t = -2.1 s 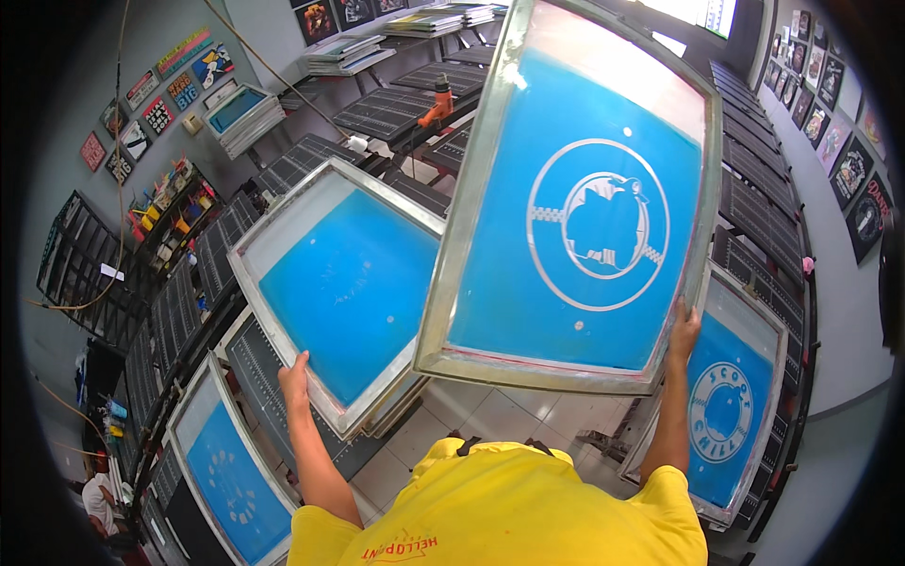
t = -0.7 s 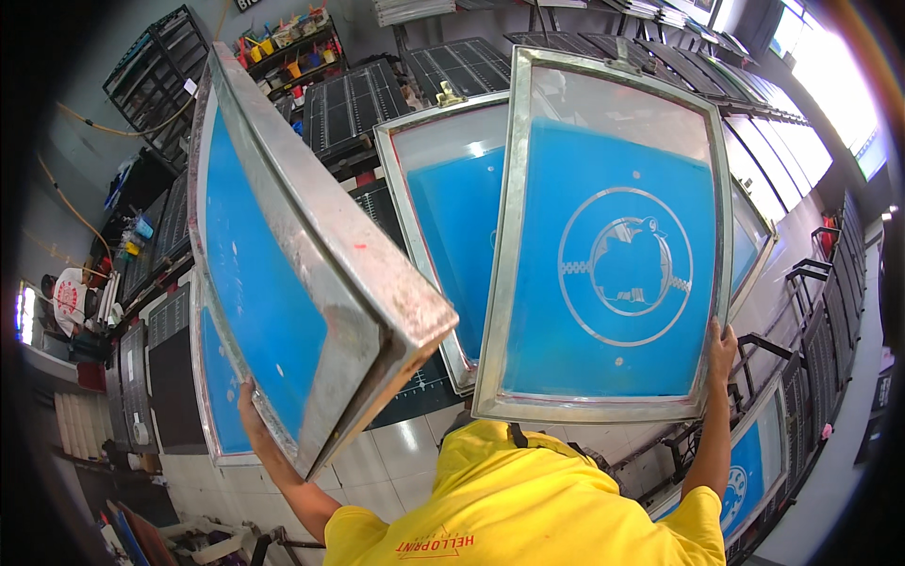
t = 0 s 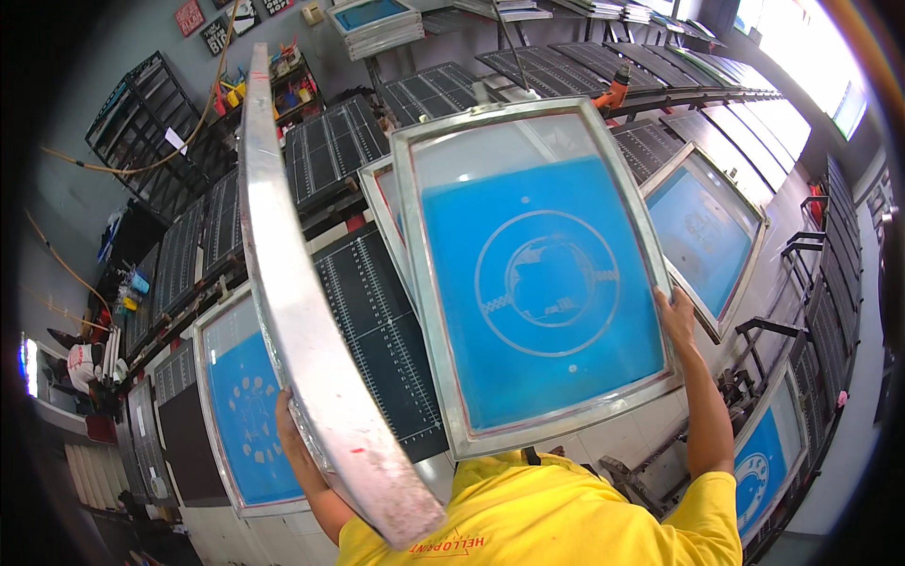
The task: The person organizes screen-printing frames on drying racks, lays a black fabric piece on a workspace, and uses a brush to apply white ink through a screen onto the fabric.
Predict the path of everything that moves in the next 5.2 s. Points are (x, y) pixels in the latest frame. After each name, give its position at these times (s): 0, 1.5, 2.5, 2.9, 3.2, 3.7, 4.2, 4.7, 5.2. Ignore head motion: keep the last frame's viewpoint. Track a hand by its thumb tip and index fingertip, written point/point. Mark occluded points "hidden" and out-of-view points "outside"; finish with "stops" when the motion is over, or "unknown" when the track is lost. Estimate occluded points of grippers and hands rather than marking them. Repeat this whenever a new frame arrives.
blue screen frame with ring design: (537, 272) (556, 180) (620, 339) hidden hidden hidden hidden hidden hidden
blue screen frame with faint specks design: (304, 325) (432, 257) (460, 196) (457, 193) (464, 221) (464, 235) (464, 245) (462, 235) (452, 210)
left hand: (286, 387)/(301, 384) (346, 351)/(352, 353) (432, 294)/(428, 301) (396, 285)/(397, 292) (411, 291)/(409, 300) (417, 308)/(414, 313) (414, 310)/(409, 322) (416, 299)/(408, 309) (402, 277)/(390, 297)
right hand: (656, 290)/(666, 298) (595, 244)/(612, 238) (664, 421)/(663, 415) (659, 432)/(659, 426) (656, 436)/(656, 429) (654, 431)/(654, 423) (652, 425)/(653, 417) (652, 431)/(653, 423) (659, 441)/(662, 433)

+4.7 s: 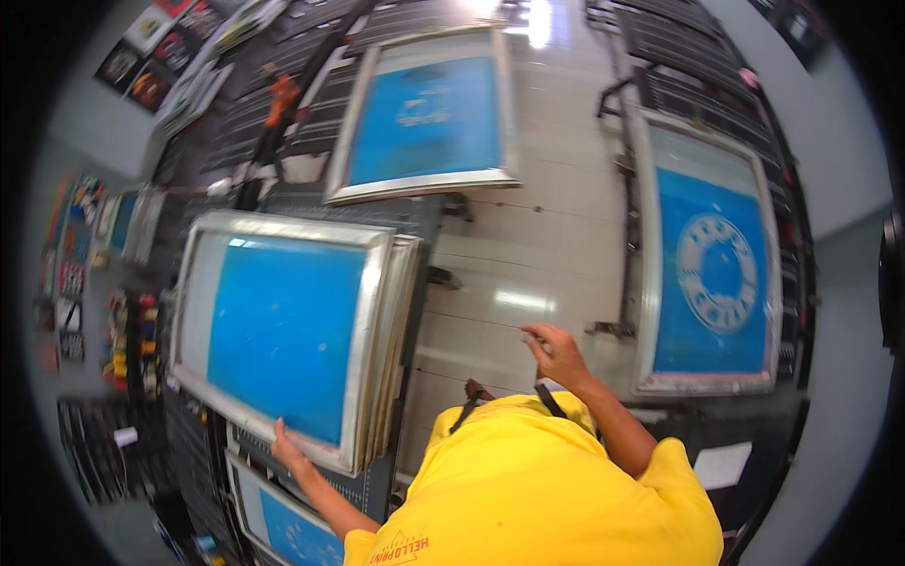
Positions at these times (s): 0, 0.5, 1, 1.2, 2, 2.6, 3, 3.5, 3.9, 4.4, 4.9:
blue screen frame with faint specks design: (276, 333) (254, 323) (245, 320) (246, 318) (250, 328) (287, 324) stops
left hand: (277, 418)/(287, 423) (265, 408)/(278, 422) (276, 392)/(285, 414) (277, 389)/(286, 413) (265, 417)/(277, 443) (243, 379)/(254, 384) (306, 271)/(302, 286) (305, 245)/(308, 261) (300, 169)/(310, 181) (343, 161)/(336, 173) (337, 151)/(331, 162)
right hand: (528, 340)/(524, 330) (538, 347)/(536, 335) (547, 365)/(545, 352) (542, 375)/(538, 363) (556, 370)/(550, 359) (568, 340)/(563, 330) (547, 274)/(544, 267) (529, 261)/(526, 254) (535, 184)/(541, 174) (510, 169)/(531, 168) (557, 170)/(566, 168)

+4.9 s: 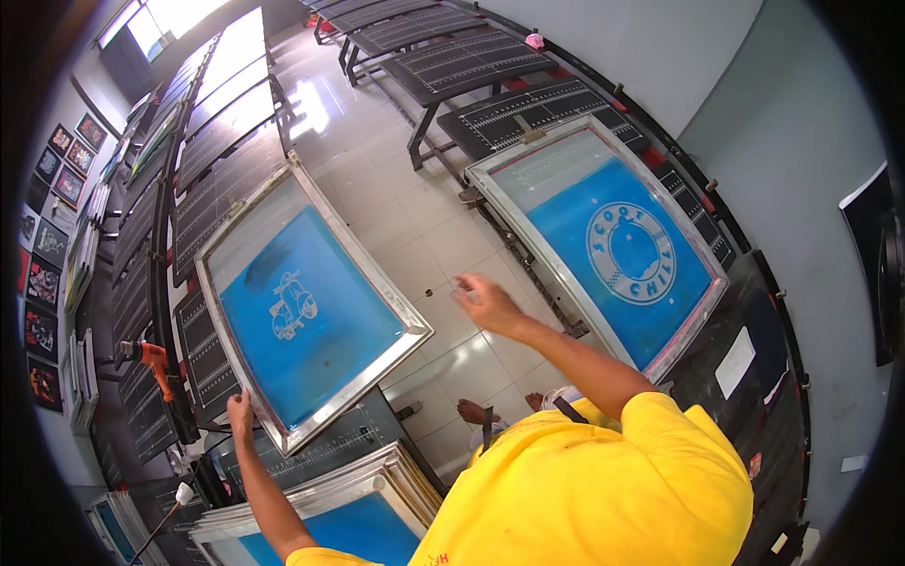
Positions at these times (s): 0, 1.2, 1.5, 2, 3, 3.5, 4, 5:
left hand: (245, 383)/(247, 393) (583, 337)/(574, 347) (622, 347)/(609, 357) (635, 362)/(624, 366) (589, 383)/(578, 372) (573, 376)/(560, 364) (546, 353)/(529, 356) (601, 347)/(589, 352)
right hand: (459, 293)/(462, 279) (697, 233)/(696, 223) (673, 202)/(671, 192) (650, 192)/(647, 178) (526, 303)/(515, 292) (520, 335)/(514, 326) (529, 349)/(522, 340) (717, 291)/(715, 286)

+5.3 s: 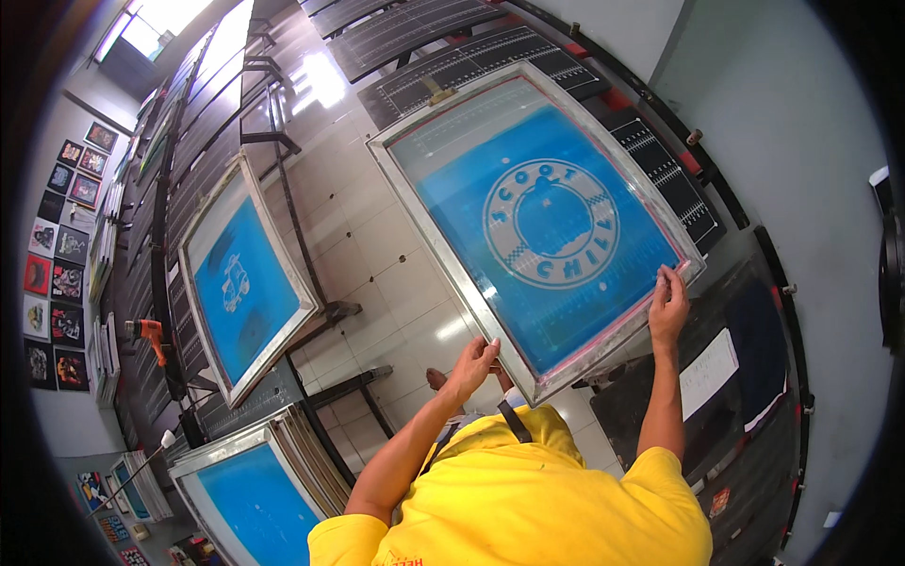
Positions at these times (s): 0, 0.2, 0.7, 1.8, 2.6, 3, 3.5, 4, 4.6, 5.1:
blue screen frame with scooter design: (240, 280) (240, 280) (240, 280) (265, 275) (246, 273) (266, 231) (441, 210) (544, 225) stops
left hand: (499, 339)/(501, 343) (499, 340)/(500, 341) (501, 344)/(506, 348) (219, 354)/(228, 362) (200, 345)/(211, 344) (196, 317)/(208, 313) (331, 310)/(344, 309) (450, 315)/(456, 312) (469, 311)/(461, 312) (484, 324)/(477, 316)
right hand: (664, 278)/(664, 268) (652, 283)/(652, 273) (650, 282)/(651, 270) (352, 283)/(359, 265) (316, 259)/(326, 272) (381, 224)/(386, 239) (620, 223)/(622, 239) (692, 233)/(694, 248) (674, 234)/(683, 232) (678, 227)/(689, 218)

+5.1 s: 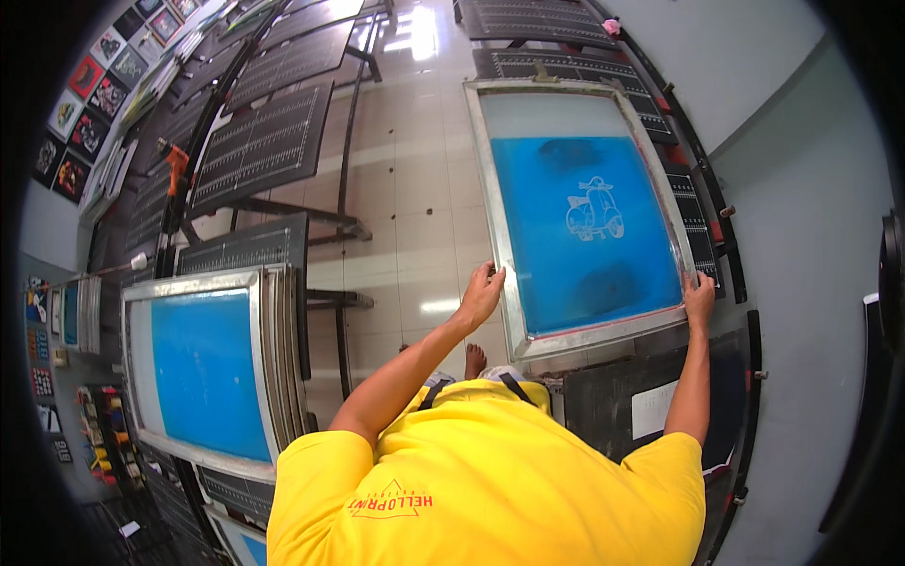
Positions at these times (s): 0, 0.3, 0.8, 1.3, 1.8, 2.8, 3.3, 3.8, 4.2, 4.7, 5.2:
blue screen frame with scooter design: (583, 215) (561, 228) (561, 228) (561, 228) hidden hidden hidden hidden hidden hidden hidden
left hand: (502, 269)/(494, 266) (494, 320)/(497, 314) (421, 441)/(431, 438) (428, 508)/(438, 505) outside outside outside outside outside outside outside
right hand: (688, 273)/(699, 272) (642, 272)/(645, 262) (578, 311)/(563, 289) (373, 429)/(378, 425) (338, 544)/(337, 544) outside outside outside outside outside outside

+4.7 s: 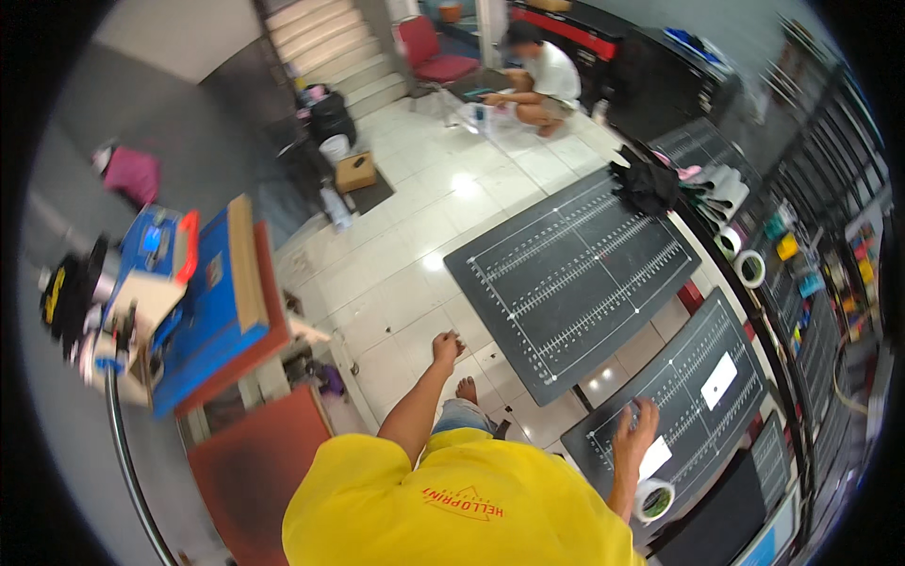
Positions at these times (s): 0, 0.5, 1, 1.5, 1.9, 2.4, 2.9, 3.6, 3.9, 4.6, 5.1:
small black fabric piece: (646, 185) (646, 185) (647, 182) (618, 209) (609, 215) (593, 247) (570, 268) (562, 249) (558, 253) (549, 257) (546, 265)
left hand: (452, 329)/(457, 336) (405, 327)/(413, 334) (374, 332)/(381, 340) (439, 233)/(439, 224) (569, 214)/(570, 214) (608, 159)/(589, 173) (554, 209)/(549, 213) (528, 291)/(543, 273) (512, 259)/(521, 256) (513, 272)/(514, 270) (511, 226)/(511, 213)
right hand: (629, 409)/(638, 401) (605, 270)/(618, 264) (632, 208)/(642, 202) (580, 271)/(584, 270) (648, 234)/(647, 237) (693, 284)/(693, 290) (617, 322)/(621, 332) (591, 304)/(603, 311) (601, 306)/(605, 311) (581, 331)/(581, 340) (589, 334)/(585, 344)

